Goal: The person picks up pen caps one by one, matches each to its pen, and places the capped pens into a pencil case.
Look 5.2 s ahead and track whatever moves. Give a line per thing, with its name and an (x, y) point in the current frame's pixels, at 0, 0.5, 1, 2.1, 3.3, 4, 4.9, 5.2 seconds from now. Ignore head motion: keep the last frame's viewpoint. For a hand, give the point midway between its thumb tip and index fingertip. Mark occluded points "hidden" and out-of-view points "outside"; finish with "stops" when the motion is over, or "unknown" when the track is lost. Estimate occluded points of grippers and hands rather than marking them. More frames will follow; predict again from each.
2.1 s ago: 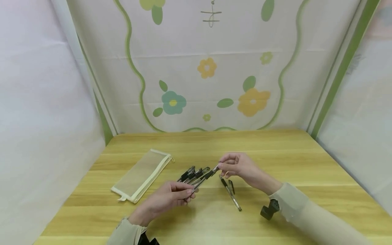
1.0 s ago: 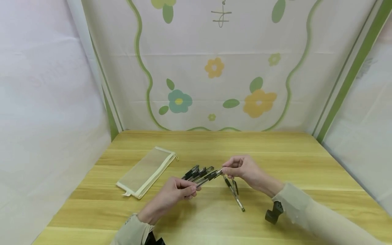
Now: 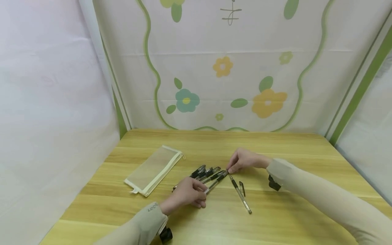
black gel pen: (241, 195) (241, 195) (241, 195) (231, 189) (224, 186) (208, 172) stops
pen cap with black clip: (242, 187) (242, 187) (242, 187) (242, 187) (242, 187) (242, 187) (243, 185) (244, 171)
left hand: (208, 197) (215, 187) (235, 185) (231, 194) (219, 190) (204, 178) stops
right hand: (229, 173) (232, 165) (249, 170) (252, 174) (256, 181) (252, 183) (248, 186) (250, 173)

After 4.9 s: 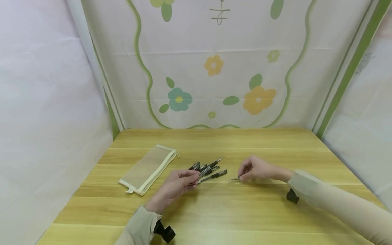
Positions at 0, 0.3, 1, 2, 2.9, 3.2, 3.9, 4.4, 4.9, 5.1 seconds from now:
pen cap with black clip: (236, 179) (237, 166) (239, 162) (228, 167) (225, 167) stops
right hand: (241, 180) (243, 167) (243, 163) (234, 167) (229, 167) stops

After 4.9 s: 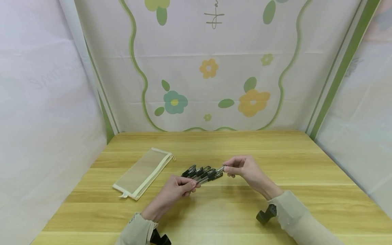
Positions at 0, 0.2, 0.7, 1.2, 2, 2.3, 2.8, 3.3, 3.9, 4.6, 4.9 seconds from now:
black gel pen: (207, 176) (207, 176) (207, 177) (207, 177) (210, 181) (217, 177) (225, 178) (225, 182) stops
pen cap with black clip: (220, 169) (221, 169) (221, 169) (221, 170) (226, 172) (229, 168) (234, 169) (234, 171) (234, 171) hidden hidden
left hand: (198, 186) (198, 187) (198, 187) (198, 187) (203, 189) (206, 186) (210, 192) (213, 194) (207, 186) (159, 160) (154, 165)
right hand: (224, 169) (224, 170) (224, 170) (223, 170) (229, 172) (233, 169) (238, 170) (239, 170) (237, 164) (230, 174) (232, 175)

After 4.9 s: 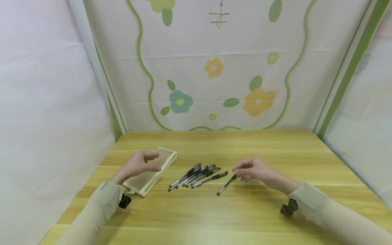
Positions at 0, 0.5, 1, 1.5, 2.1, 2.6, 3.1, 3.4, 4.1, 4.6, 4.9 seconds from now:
cream mesh pencil case: (151, 173) (152, 170) (156, 172) (160, 173) (160, 172) (161, 170) (165, 169) (169, 166) (167, 164) stops
left hand: (159, 163) (157, 171) (156, 177) (156, 180) (156, 181) (155, 177) (159, 173) (162, 168) (158, 165) stops
right hand: (236, 174) (235, 175) (235, 176) (236, 176) (236, 178) (236, 179) (224, 182) (213, 174) (197, 163) (197, 162) (201, 162)

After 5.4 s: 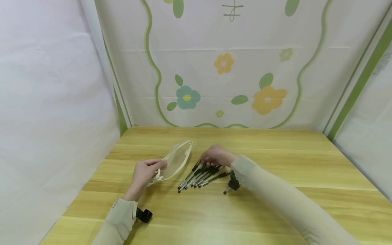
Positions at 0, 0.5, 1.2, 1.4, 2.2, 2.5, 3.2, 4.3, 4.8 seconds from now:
cream mesh pencil case: (173, 162) (170, 161) (157, 157) (154, 157) (154, 157) (154, 157) (155, 157) (157, 158) (167, 163)
black gel pen: (190, 174) (187, 175) (183, 173) (181, 173) (184, 171) (185, 171) (185, 170) (187, 165) (181, 157)
left hand: (164, 163) (162, 162) (149, 156) (147, 156) (146, 156) (147, 157) (148, 157) (150, 159) (160, 163)
right hand: (201, 161) (195, 163) (185, 162) (181, 165) (181, 170) (182, 169) (181, 172) (185, 167) (179, 158)

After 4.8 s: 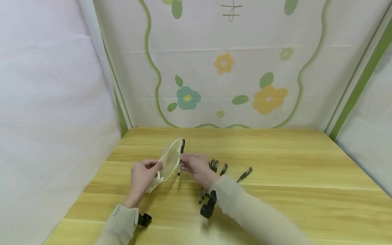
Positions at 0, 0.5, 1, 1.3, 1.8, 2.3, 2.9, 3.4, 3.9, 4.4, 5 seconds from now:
black gel pen: (202, 193) (202, 193) (202, 193) (202, 193) (191, 173) (190, 174) (183, 179) (183, 181) (182, 179) (185, 178) (186, 176)
right hand: (179, 158) (175, 161) (191, 164) (201, 168) (202, 167) (199, 167) (190, 175) (186, 182) (186, 185) (187, 185) (189, 178)

